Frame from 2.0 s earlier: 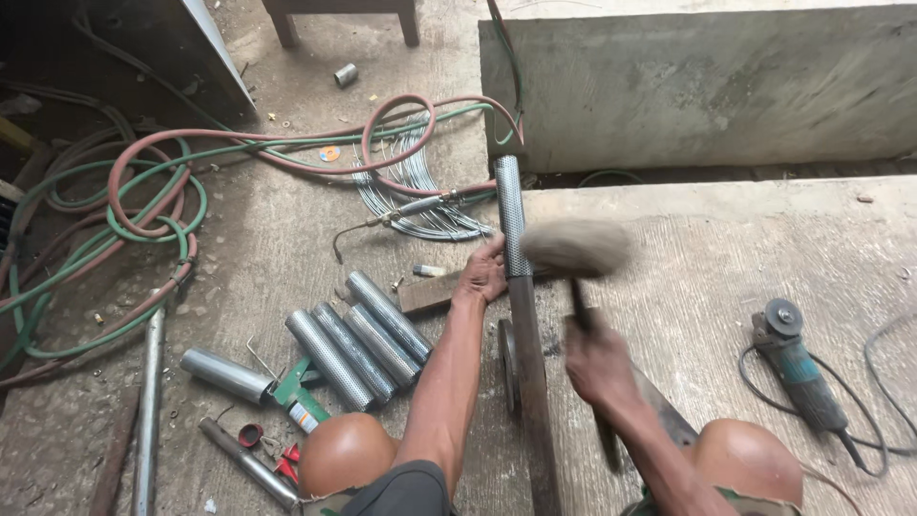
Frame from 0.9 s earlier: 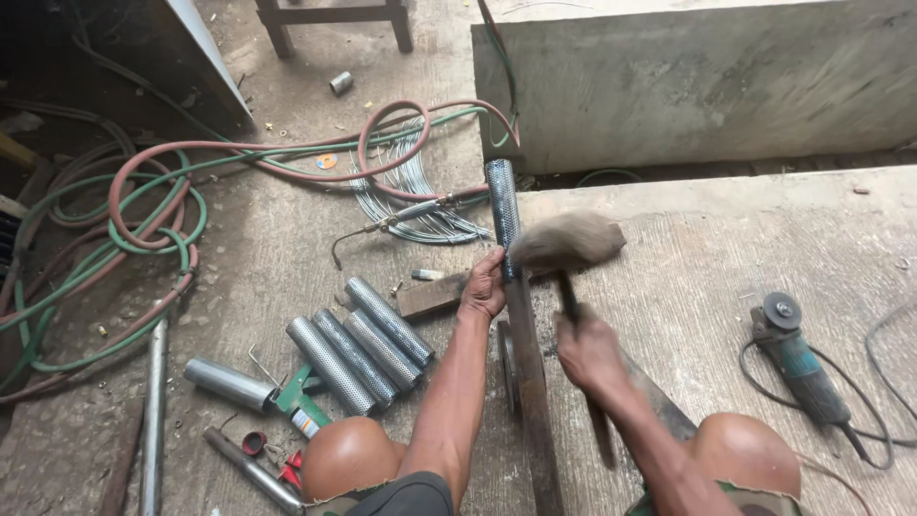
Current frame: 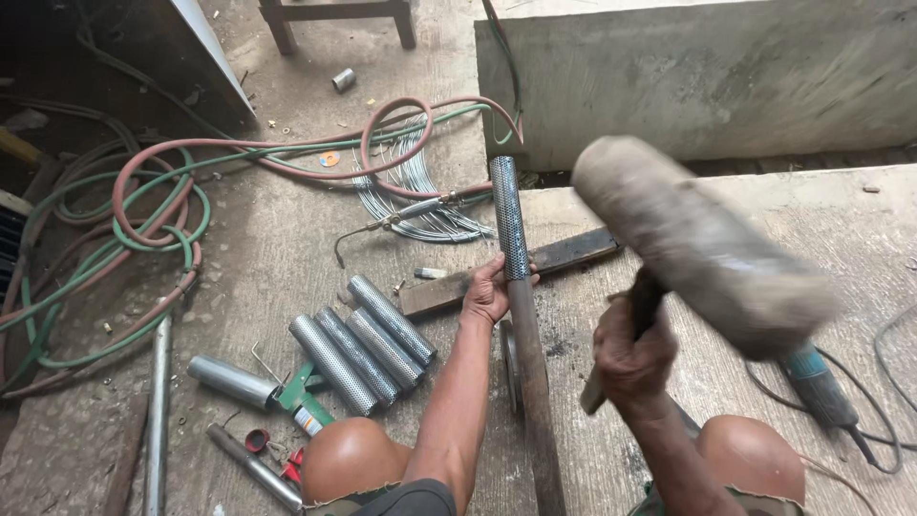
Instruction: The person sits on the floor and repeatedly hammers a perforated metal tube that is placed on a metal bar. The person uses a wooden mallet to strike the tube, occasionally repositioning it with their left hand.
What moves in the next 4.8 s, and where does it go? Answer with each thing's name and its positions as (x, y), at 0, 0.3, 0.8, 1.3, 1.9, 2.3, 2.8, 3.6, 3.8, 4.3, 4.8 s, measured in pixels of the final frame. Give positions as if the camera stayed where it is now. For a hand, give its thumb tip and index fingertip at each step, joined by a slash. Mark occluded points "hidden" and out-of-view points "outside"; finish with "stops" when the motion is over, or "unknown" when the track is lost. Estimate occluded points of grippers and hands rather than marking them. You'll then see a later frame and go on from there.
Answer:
wooden mallet: (691, 244) (576, 227) (568, 241) (649, 224) (687, 140) (587, 140) (551, 130) (647, 134) (549, 179) (561, 189) (631, 101)
left hand: (502, 253)/(516, 252) (502, 252)/(521, 249) (501, 260)/(513, 257) (508, 226)/(516, 232) (529, 235)/(508, 242) (533, 259)/(521, 256) (531, 261)/(517, 263) (533, 256)/(526, 261) (540, 259)/(520, 261) (542, 266)/(529, 270) (533, 270)/(510, 265)
right hand: (616, 295)/(603, 302) (561, 308)/(563, 322) (557, 313)/(563, 324) (609, 292)/(595, 306) (612, 226)/(605, 214) (574, 219)/(578, 236) (549, 218)/(556, 232) (594, 213)/(586, 225) (541, 247)/(553, 265) (551, 260)/(558, 275) (583, 192)/(584, 204)

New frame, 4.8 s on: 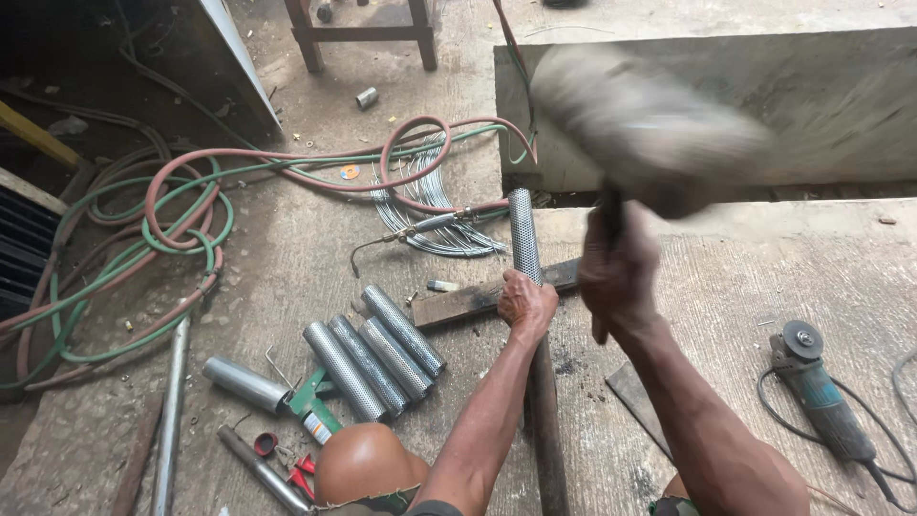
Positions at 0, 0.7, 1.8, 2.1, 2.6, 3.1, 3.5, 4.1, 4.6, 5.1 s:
wooden mallet: (645, 132) (567, 183) (576, 199) (624, 177) (626, 192) (703, 254) (711, 251) (698, 248) stops
perforated metal tube: (526, 248) (524, 255) (522, 249) (523, 253) (515, 245) (474, 122) (457, 199) (487, 196) (494, 195) (500, 181)
left hand: (544, 291)/(521, 285) (546, 288)/(530, 294) (546, 284)/(523, 284) (550, 283)/(533, 285) (535, 256)/(516, 266) (481, 155)/(471, 135) (436, 205)/(453, 193) (486, 201)/(492, 191) (515, 183)/(502, 184) (519, 178)/(499, 179)
right hand: (595, 217)/(597, 229) (561, 248)/(570, 264) (572, 265)/(576, 293) (587, 250)/(583, 259) (612, 270)/(605, 278) (680, 319)/(656, 336) (690, 311)/(666, 331) (682, 314)/(659, 334) stops

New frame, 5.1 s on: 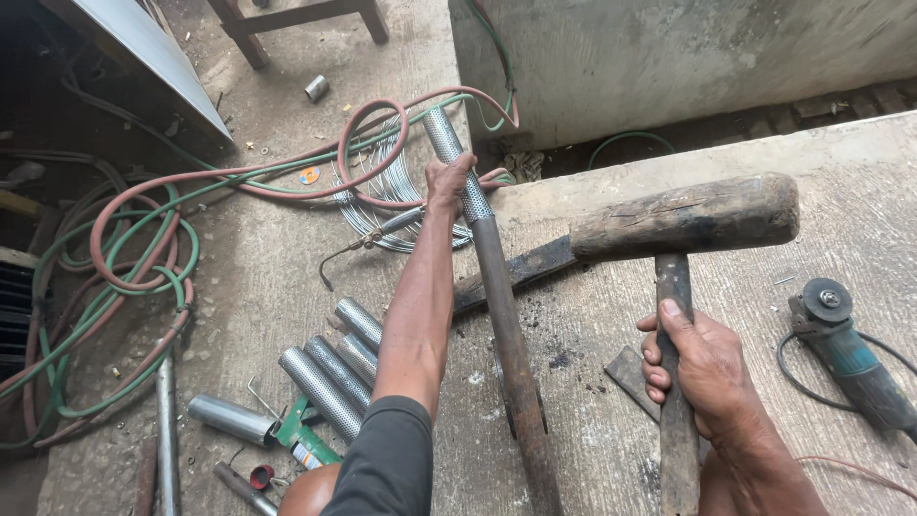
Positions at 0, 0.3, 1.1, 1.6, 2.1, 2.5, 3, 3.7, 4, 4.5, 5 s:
wooden mallet: (681, 219) (665, 221) (733, 213) (688, 162) (669, 158) (592, 206) (644, 190) (662, 187) (621, 185) (613, 171) (645, 198)
perforated metal tube: (457, 163) (462, 157) (460, 153) (461, 158) (466, 152) (468, 162) (474, 152) (466, 152) (471, 152) (460, 161) (446, 136)
left hand: (477, 157)/(456, 160) (482, 150)/(473, 150) (483, 159)/(477, 162) (484, 161)/(478, 163) (488, 156)/(482, 159) (496, 156)/(490, 167) (494, 157)/(488, 172) (485, 154)/(480, 168) (490, 156)/(487, 166) (481, 163)/(481, 174) (468, 132)/(467, 151)
right hand: (665, 303)/(643, 326) (652, 300)/(630, 323) (634, 285)/(602, 281) (620, 238)/(596, 254) (609, 237)/(589, 256) (574, 266)/(564, 288) (605, 258)/(584, 277) (622, 261)/(592, 279) (577, 260)/(562, 273) (574, 251)/(562, 272) (611, 260)/(587, 281)

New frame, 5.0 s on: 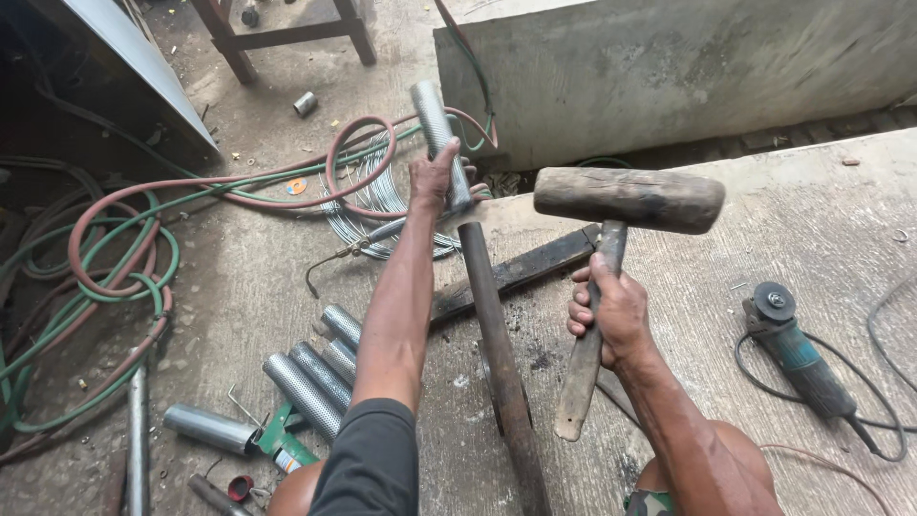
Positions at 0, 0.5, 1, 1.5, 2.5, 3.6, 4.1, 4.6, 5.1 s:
wooden mallet: (625, 199) (629, 199) (657, 173) (598, 166) (527, 209) (512, 209) (498, 195) (508, 188) (528, 188)
perforated metal tube: (441, 145) (460, 158) (459, 165) (456, 170) (451, 175) (451, 177) (450, 173) (454, 169) (451, 176)
left hand: (463, 141)/(460, 160) (472, 153)/(469, 167) (464, 158)/(469, 179) (463, 162)/(472, 184) (472, 172)/(467, 181) (450, 152)/(465, 174) (456, 162)/(454, 182) (467, 158)/(467, 175) (457, 169)/(473, 185)
right hand: (596, 255)/(575, 276) (598, 254)/(577, 277) (591, 247)/(572, 261) (562, 240)/(554, 266) (528, 278)/(528, 290) (510, 287)/(518, 284) (519, 263)/(519, 268) (519, 260)/(522, 266) (520, 259)/(524, 261)

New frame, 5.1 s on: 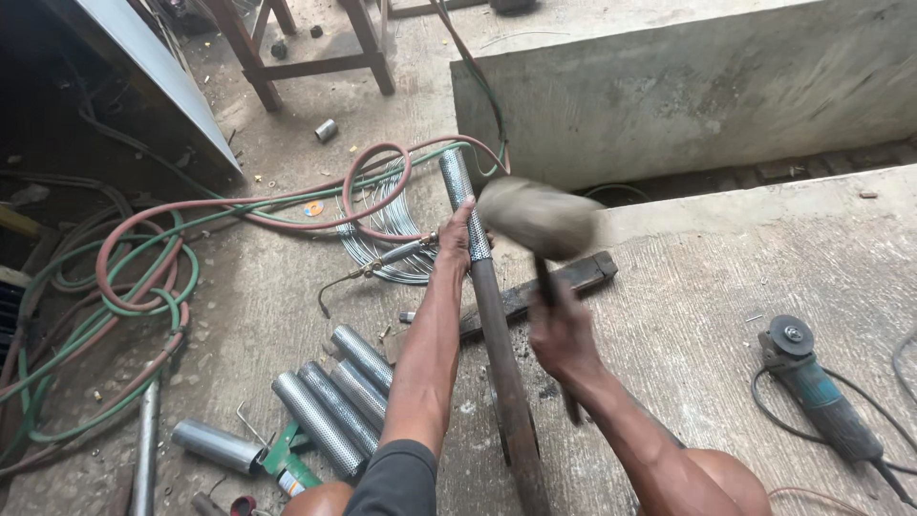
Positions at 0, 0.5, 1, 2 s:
wooden mallet: (539, 219) (518, 227) (620, 232) (629, 236)
perforated metal tube: (464, 204) (465, 201) (468, 199) (412, 201)
left hand: (470, 197)/(486, 212) (473, 202)/(475, 223) (493, 209)/(484, 215) (427, 191)/(412, 205)
right hand: (531, 289)/(535, 291) (529, 296)/(530, 301) (597, 291)/(582, 306) (603, 289)/(589, 306)

